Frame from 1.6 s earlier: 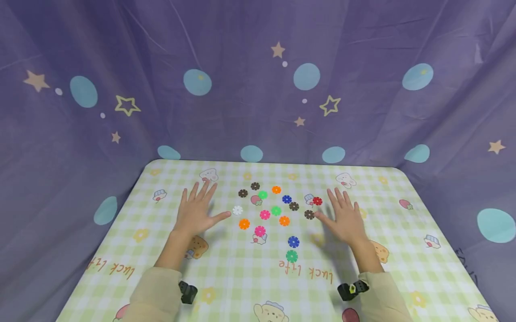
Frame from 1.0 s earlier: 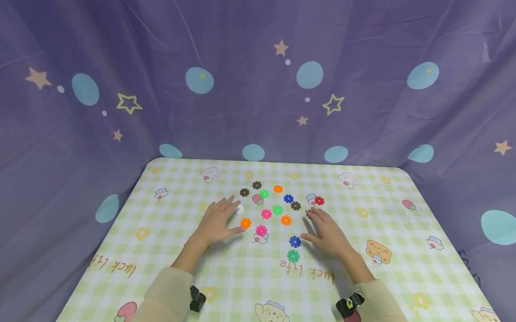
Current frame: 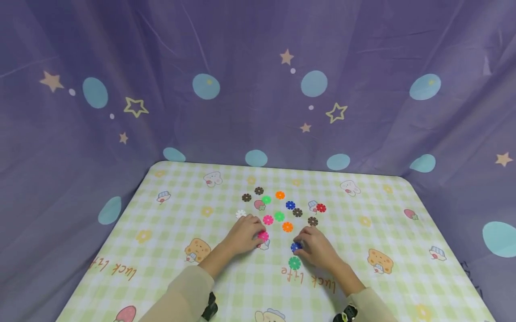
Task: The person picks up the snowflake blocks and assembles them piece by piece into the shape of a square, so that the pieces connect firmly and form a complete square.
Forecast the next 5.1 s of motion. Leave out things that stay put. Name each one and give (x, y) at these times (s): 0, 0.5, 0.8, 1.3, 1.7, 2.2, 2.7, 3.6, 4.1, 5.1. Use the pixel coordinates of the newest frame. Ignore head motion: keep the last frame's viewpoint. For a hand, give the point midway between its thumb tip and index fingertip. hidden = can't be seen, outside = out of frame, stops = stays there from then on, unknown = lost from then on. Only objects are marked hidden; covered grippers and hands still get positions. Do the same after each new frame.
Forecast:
pink snowflake block: (264, 236) (264, 237) (265, 238) (267, 239) (270, 237) (270, 233) (269, 234) (271, 232) (263, 231) (250, 230)
blue snowflake block: (296, 247) (296, 247) (294, 247) (287, 243) (283, 237) (279, 234) (277, 233) (278, 229) (271, 230) (258, 229)
left hand: (259, 236) (260, 238) (260, 239) (262, 238) (263, 235) (262, 230) (263, 231) (265, 227) (257, 228) (245, 229)
right hand: (288, 247) (287, 248) (286, 246) (283, 241) (280, 237) (277, 233) (274, 234) (275, 228) (275, 235) (285, 265)

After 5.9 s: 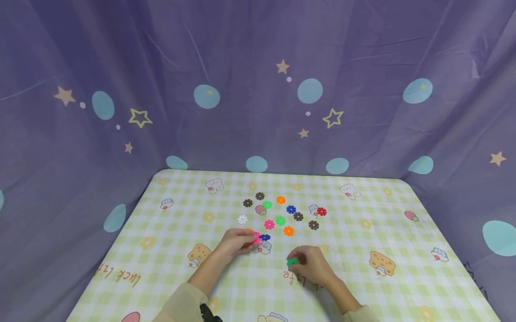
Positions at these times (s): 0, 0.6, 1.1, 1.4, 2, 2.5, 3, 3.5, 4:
blue snowflake block: (265, 237) (269, 239) (270, 239) (272, 240) (272, 244) (274, 244) (265, 239) (256, 231) (255, 232)
teal green snowflake block: (293, 262) (285, 250) (282, 242) (280, 243) (281, 247) (281, 246) (273, 239) (264, 231) (262, 232)
orange snowflake block: (289, 231) (289, 231) (289, 231) (289, 231) (289, 231) (289, 231) (289, 231) (288, 231) (279, 243)
left hand: (251, 237) (256, 238) (257, 239) (258, 239) (260, 242) (261, 242) (254, 238) (244, 232) (242, 233)
right hand: (282, 263) (279, 246) (279, 240) (277, 240) (276, 245) (276, 244) (273, 235) (284, 230) (272, 246)

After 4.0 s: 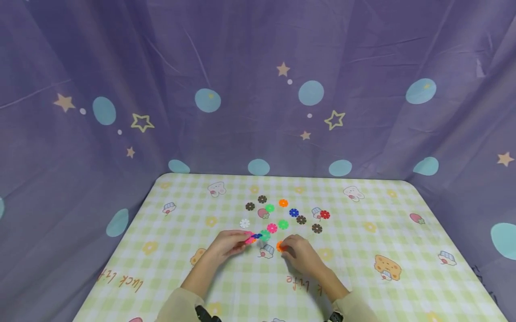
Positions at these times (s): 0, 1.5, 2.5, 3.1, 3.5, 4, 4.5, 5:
teal green snowflake block: (264, 235) (270, 242) (271, 243) (272, 244) (272, 245) (272, 245) (273, 242) (275, 239)
left hand: (244, 236) (249, 241) (251, 242) (252, 242) (253, 243) (253, 241) (254, 240) (255, 236)

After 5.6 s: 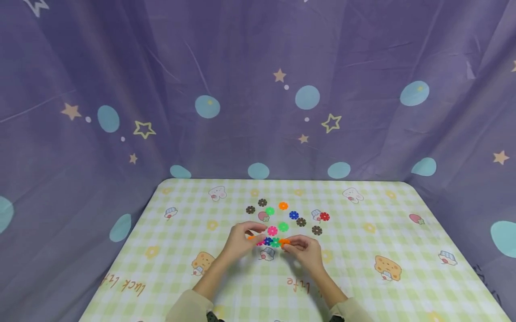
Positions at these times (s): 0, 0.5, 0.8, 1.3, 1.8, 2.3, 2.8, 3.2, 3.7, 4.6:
pink snowflake block: (260, 242) (259, 239) (258, 240) (244, 240) (238, 239) (239, 240) (243, 240) (245, 242) (245, 241) hidden
teal green snowflake block: (276, 242) (274, 243) (272, 243) (258, 241) (252, 241) (252, 242) (258, 243) (259, 244) stops
orange snowflake block: (285, 241) (283, 241) (281, 241) (266, 240) (260, 238) (260, 239) (266, 240) (267, 242) (267, 244) (270, 246)
light green snowflake block: (283, 227) (283, 227) (283, 227) (283, 227) (283, 228) (285, 242) (285, 243) (285, 248) (280, 247) (278, 248)
left hand: (260, 232) (265, 240) (264, 241) (250, 239) (244, 239) (244, 240) (249, 240) (251, 242) stops
right hand: (279, 245) (277, 243) (275, 244) (283, 232) (277, 232) (278, 243) (277, 244) (277, 247) (275, 245) (272, 245)

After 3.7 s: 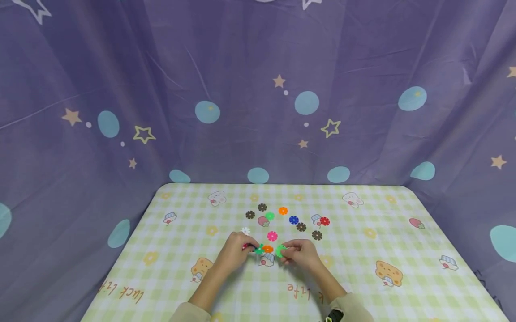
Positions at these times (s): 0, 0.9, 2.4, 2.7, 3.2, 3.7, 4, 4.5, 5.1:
pink snowflake block: (245, 246) hidden hidden hidden (276, 210) (270, 214) (264, 214) (250, 213) (250, 213)
blue snowflake block: hidden hidden hidden (261, 237) (276, 219) (271, 223) (264, 222) (250, 221) (251, 221)
teal green snowflake block: (260, 250) (263, 250) (267, 247) (266, 242) (275, 227) (271, 231) (265, 229) (252, 228) (252, 228)
orange snowflake block: (268, 249) (271, 251) (275, 248) (273, 248) (275, 237) (272, 240) (265, 238) (253, 236) (253, 236)
light green snowflake block: (281, 251) (279, 253) (282, 253) (279, 253) (275, 245) (272, 247) (266, 247) (255, 244) (254, 244)
brown snowflake block: (317, 235) (317, 235) (317, 235) (317, 235) (317, 235) (317, 235) (317, 235) (316, 234) (288, 255)
left hand: (251, 247) (255, 247) (259, 243) (258, 235) (260, 242) (263, 247) (257, 247) (248, 245) (246, 245)
right hand: (275, 250) (273, 250) (276, 249) (275, 249) (273, 245) (270, 247) (287, 240) (303, 241) (278, 254)

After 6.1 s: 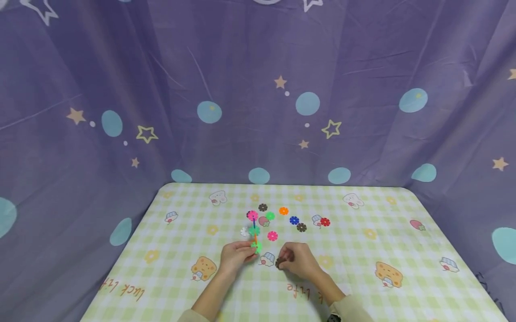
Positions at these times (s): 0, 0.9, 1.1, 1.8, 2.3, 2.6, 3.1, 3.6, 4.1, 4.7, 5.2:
pink snowflake block: (252, 216) (261, 218) (262, 219) (264, 221) (260, 218) (250, 214) (244, 211) (245, 211) (246, 213) (252, 215) (259, 216)
blue snowflake block: (254, 224) (261, 226) (262, 227) (265, 229) (260, 225) (250, 221) (244, 218) (246, 218) (246, 220) (252, 222) (257, 223)
teal green snowflake block: (254, 231) (260, 233) (262, 234) (264, 236) (260, 231) (251, 226) (244, 224) (245, 225) (246, 226) (251, 228) (256, 230)
orange snowflake block: (256, 239) (262, 241) (263, 242) (265, 244) (260, 239) (251, 234) (245, 232) (246, 233) (247, 235) (251, 237) (255, 238)
light green snowflake block: (256, 247) (263, 250) (264, 250) (265, 254) (263, 248) (253, 242) (247, 239) (248, 241) (250, 243) (253, 245) (255, 248)
brown snowflake block: (281, 262) (275, 249) (273, 248) (273, 252) (270, 245) (261, 239) (255, 236) (257, 237) (257, 240) (261, 242) (263, 245)
pink snowflake block: (272, 236) (272, 236) (272, 236) (272, 236) (272, 236) (272, 235) (271, 253) (273, 257) (276, 262) (274, 246) (272, 247)
left hand: (249, 247) (254, 250) (255, 249) (257, 253) (254, 247) (246, 241) (239, 238) (240, 238) (240, 240) (245, 243) (247, 244)
right hand: (273, 262) (271, 248) (270, 248) (269, 255) (267, 247) (268, 243) (266, 262) (265, 257) (266, 263) (269, 243) (268, 243)

